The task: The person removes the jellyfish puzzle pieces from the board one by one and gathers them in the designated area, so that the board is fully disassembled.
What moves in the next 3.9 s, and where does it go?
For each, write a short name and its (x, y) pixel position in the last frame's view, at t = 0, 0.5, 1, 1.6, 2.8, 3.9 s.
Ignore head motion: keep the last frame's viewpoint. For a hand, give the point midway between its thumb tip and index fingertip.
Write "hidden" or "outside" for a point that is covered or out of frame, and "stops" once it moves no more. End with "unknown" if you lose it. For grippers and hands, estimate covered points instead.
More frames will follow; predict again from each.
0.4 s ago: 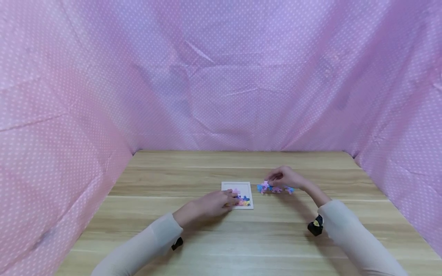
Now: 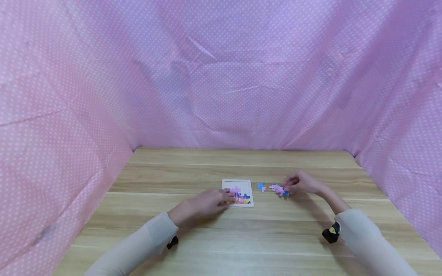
pink and dark blue puzzle piece: (283, 192) (292, 200) (292, 201) (295, 201) hidden hidden
right hand: (284, 189) (294, 199) (293, 200) (295, 198) (246, 188) (237, 193)

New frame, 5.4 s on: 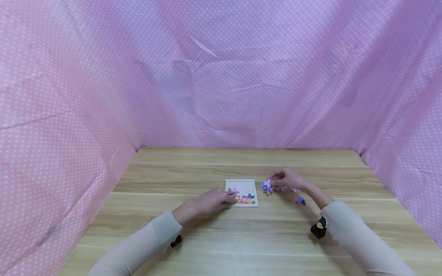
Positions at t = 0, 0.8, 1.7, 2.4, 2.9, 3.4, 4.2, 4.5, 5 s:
purple tentacle puzzle piece: (268, 186) (281, 200) stops
right hand: (269, 184) (282, 198) (283, 200) (271, 189) (253, 188) (237, 187) (230, 194) stops

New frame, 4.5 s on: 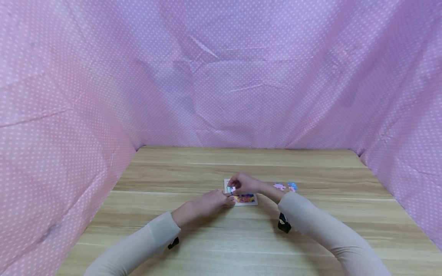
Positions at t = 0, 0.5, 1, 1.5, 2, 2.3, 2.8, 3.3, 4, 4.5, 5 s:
green and purple puzzle piece: (231, 189) (232, 190) (232, 190) (232, 190) (231, 189) (232, 189) (236, 188) (251, 187) (265, 196) (267, 198) (268, 200)
right hand: (230, 193) (231, 193) (231, 192) (230, 192) (230, 191) (231, 191) (235, 189) (250, 187) (266, 194) (268, 198) (265, 193)

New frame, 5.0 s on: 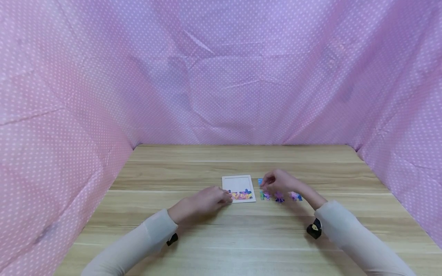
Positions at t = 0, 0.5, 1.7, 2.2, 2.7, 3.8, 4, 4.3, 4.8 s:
yellow and blue corner puzzle piece: (249, 195) (249, 195) (248, 193) (248, 193) (249, 191) (264, 195) (269, 196) (278, 200) (292, 207)
left hand: (229, 207) (234, 202) (235, 199) (233, 201) (235, 203) (231, 203) stops
right hand: (263, 190) (247, 189) (243, 197) (244, 196) (246, 192) (263, 193) (268, 194) (277, 197) (292, 204)

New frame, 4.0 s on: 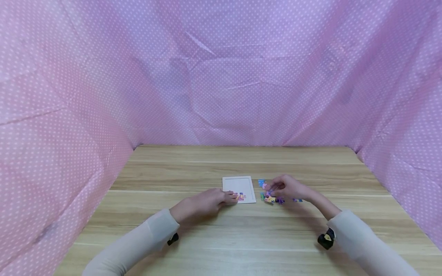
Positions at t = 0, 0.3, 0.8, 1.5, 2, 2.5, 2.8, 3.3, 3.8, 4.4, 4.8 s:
yellow and blue corner puzzle piece: (270, 197) (278, 201) (293, 208) (297, 213) stops
right hand: (268, 195) (277, 198) (292, 205) (297, 210) (296, 212) (291, 204) (285, 197) (267, 191) (252, 189) (240, 193) (237, 199)

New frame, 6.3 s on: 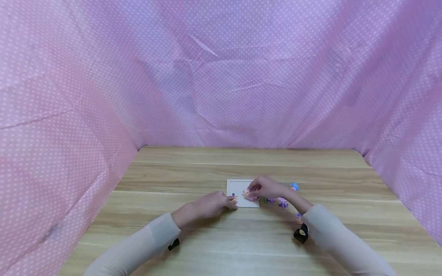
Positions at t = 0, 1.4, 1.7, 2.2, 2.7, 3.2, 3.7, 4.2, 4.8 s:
pink and orange puzzle piece: (249, 195) (281, 215) stops
right hand: (248, 196) (279, 214) (279, 215) (276, 207) (257, 198) (240, 193) (231, 199) (231, 199) (241, 195)

